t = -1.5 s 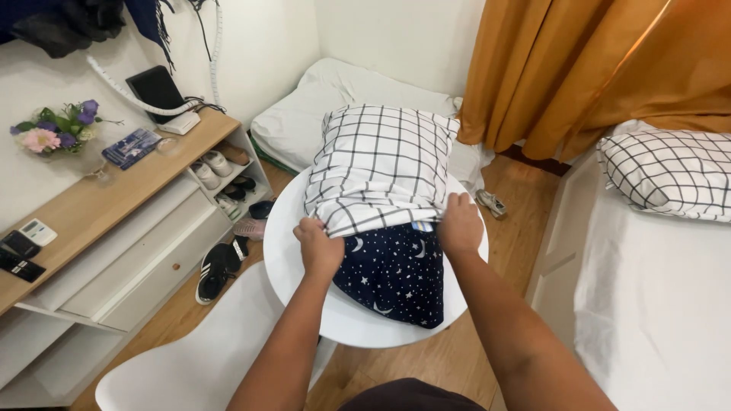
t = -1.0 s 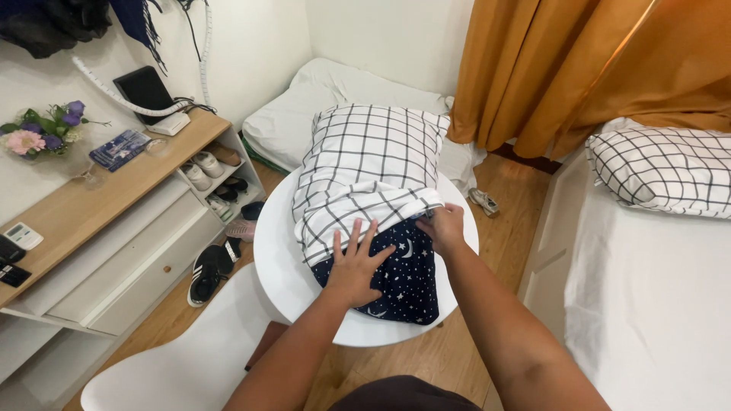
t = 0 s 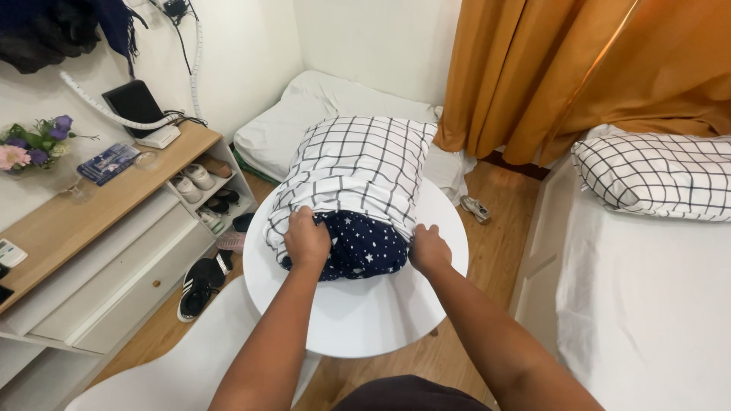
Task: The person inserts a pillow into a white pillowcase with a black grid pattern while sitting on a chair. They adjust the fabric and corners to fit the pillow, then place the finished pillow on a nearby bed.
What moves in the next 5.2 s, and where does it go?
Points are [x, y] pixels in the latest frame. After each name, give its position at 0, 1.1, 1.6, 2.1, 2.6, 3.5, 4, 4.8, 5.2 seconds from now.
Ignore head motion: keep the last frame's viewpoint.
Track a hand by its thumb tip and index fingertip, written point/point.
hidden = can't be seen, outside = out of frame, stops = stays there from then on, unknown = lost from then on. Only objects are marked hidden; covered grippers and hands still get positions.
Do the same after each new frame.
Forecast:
white pillowcase with black grid: [356, 175] [359, 158] [361, 154] [363, 163] [362, 176] [368, 173] [373, 180] [371, 199] [371, 189]
navy star-patterned pillow: [360, 244] [379, 227] [370, 208] [382, 237] [381, 258] [372, 264] [372, 275] [363, 303] [366, 274]
left hand: [322, 226]/[313, 219] [359, 221]/[349, 178] [345, 197]/[338, 172] [376, 234]/[359, 201] [354, 250]/[349, 233] [328, 250]/[331, 238] [332, 243]/[340, 243] [327, 285]/[313, 257] [328, 250]/[321, 250]
right hand: [414, 243]/[417, 236] [404, 198]/[407, 190] [400, 252]/[395, 236] [393, 223]/[424, 187] [425, 237]/[436, 214] [417, 246]/[408, 215] [383, 267]/[384, 227] [403, 317]/[391, 271] [402, 301]/[395, 245]

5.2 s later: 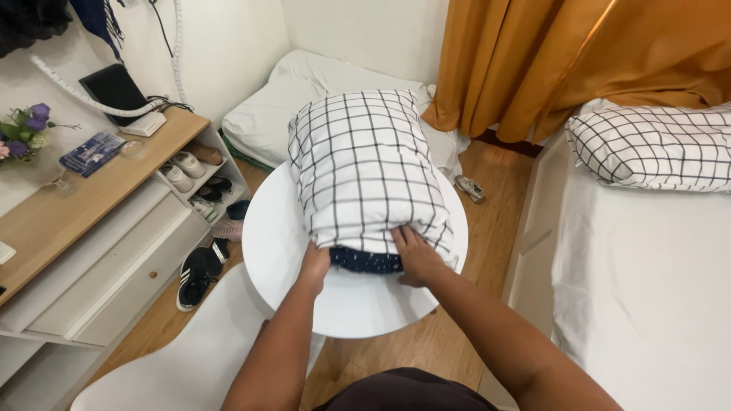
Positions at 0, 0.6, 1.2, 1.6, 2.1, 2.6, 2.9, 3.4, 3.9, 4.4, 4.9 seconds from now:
white pillowcase with black grid: [368, 174] [367, 168] [363, 174] [362, 173] [362, 173] [366, 174] [365, 191] [361, 196] [362, 194] [364, 190] [370, 186]
navy star-patterned pillow: [365, 260] [352, 244] [371, 220] [337, 261] [369, 271] [367, 272] [398, 295] hidden hidden hidden hidden
left hand: [326, 237]/[319, 237] [316, 232]/[313, 226] [306, 244]/[305, 238] [300, 238]/[291, 239] [319, 254]/[319, 222] [333, 242]/[341, 228] [342, 303]/[348, 296] [365, 274]/[355, 224] [365, 277]/[354, 222] [365, 269]/[350, 216] [360, 279]/[356, 223]
right hand: [403, 286]/[394, 230] [372, 258]/[378, 222] [390, 198]/[388, 185] [376, 272]/[377, 261] [369, 256]/[365, 238] [383, 251]/[375, 238] [392, 285]/[389, 279] [382, 271]/[382, 204] [382, 275]/[397, 206] [389, 287]/[377, 232] [397, 275]/[390, 219]

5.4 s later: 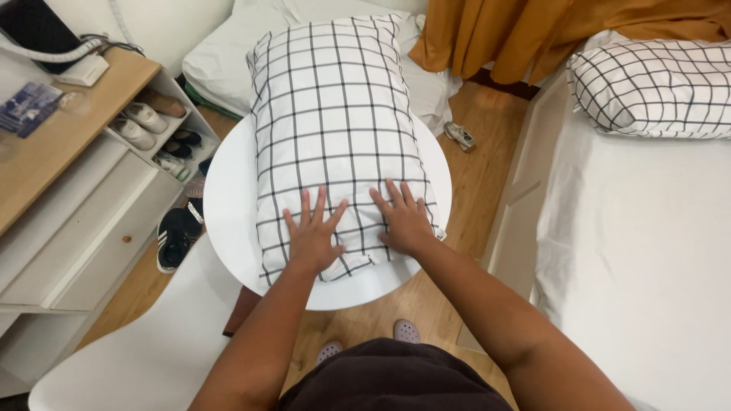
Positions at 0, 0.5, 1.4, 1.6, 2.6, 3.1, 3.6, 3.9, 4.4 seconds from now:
white pillowcase with black grid: [337, 146] [338, 147] [335, 145] [331, 148] [339, 143] [339, 143] [340, 148] [345, 149] [366, 140]
left hand: [344, 250]/[346, 200] [332, 244]/[344, 216] [337, 255]/[343, 216] [346, 252]/[342, 211] [364, 190]/[335, 151] [337, 165]/[305, 131] [326, 162]/[268, 143] [317, 156]/[261, 161] [333, 142]/[315, 133]
right hand: [381, 239]/[371, 188] [384, 248]/[368, 195] [367, 229]/[372, 182] [363, 225]/[368, 175] [389, 191]/[394, 137] [372, 167]/[382, 113] [354, 160]/[386, 112] [368, 140]/[419, 123] [401, 132]/[418, 104]

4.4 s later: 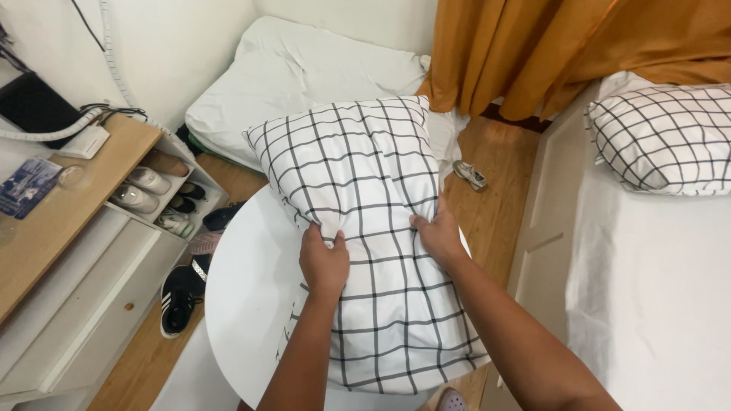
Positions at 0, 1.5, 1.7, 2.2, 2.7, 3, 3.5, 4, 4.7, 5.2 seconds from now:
white pillowcase with black grid: [375, 234] [609, 280] [609, 288] [666, 296] [730, 295] [722, 297] [685, 289] [672, 298] stops
left hand: [339, 234]/[318, 223] [575, 263]/[565, 252] [576, 270]/[564, 257] [642, 282]/[627, 273] [707, 280]/[691, 274] [705, 278]/[691, 272] [673, 275]/[647, 256] [702, 288]/[679, 254] [705, 316]/[679, 279] [630, 317]/[605, 281]
right hand: [412, 217]/[428, 183] [679, 272]/[717, 231] [677, 279]/[719, 240] outside outside outside outside outside [729, 340]/outside [649, 339]/[657, 296]

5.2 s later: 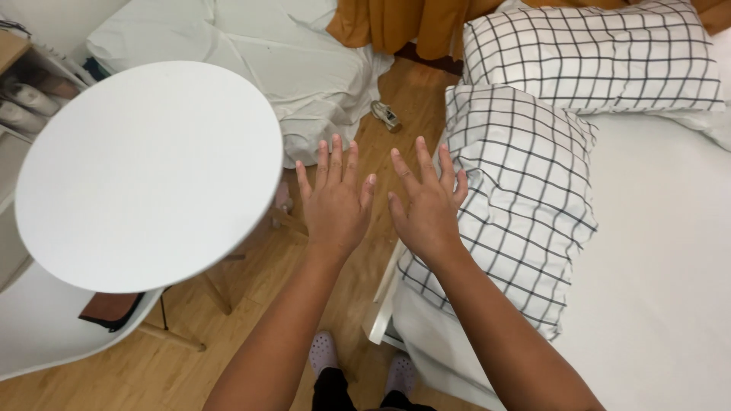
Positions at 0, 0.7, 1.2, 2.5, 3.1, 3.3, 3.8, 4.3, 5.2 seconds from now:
round white table: [150, 175] [150, 175] [150, 175] [185, 175] [189, 173] [185, 175] [199, 179] [233, 188] [249, 195]
left hand: [372, 177]/[351, 143] [252, 167]/[229, 130] [224, 215]/[170, 175] [205, 277]/[144, 234] [214, 264]/[168, 231] [215, 266]/[175, 233] [233, 272]/[193, 238] [272, 279]/[243, 246] [259, 270]/[226, 248]
right hand: [390, 200]/[392, 155] [265, 187]/[260, 137] [235, 219]/[229, 164] [199, 280]/[219, 220] [257, 243]/[234, 214] [258, 244]/[236, 217] [275, 249]/[251, 221] [315, 261]/[295, 234] [286, 263]/[303, 217]

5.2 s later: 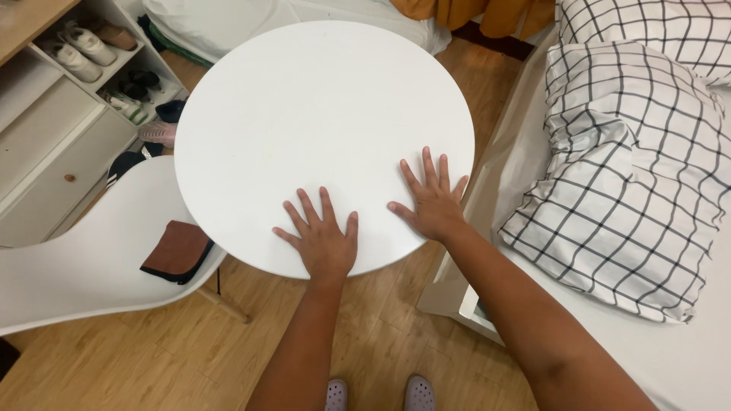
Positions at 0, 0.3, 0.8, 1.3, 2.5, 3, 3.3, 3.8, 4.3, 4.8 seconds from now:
round white table: [324, 148] [318, 150] [317, 153] [317, 154] [305, 149] [304, 149] [309, 150] [343, 153] [348, 154] [363, 162]
left hand: [357, 214]/[322, 190] [330, 199]/[299, 178] [306, 192]/[269, 177] [305, 193]/[271, 176] [305, 195]/[279, 174] [304, 193]/[279, 173] [317, 194]/[291, 172] [369, 203]/[336, 176] [371, 209]/[342, 180] [360, 200]/[343, 173]
right hand: [386, 209]/[402, 165] [394, 192]/[400, 164] [399, 174]/[425, 147] [407, 177]/[445, 153] [378, 273]/[364, 188] [392, 231]/[372, 204] [404, 229]/[382, 202] [439, 238]/[419, 210] [419, 250]/[423, 192] [390, 213]/[411, 163]

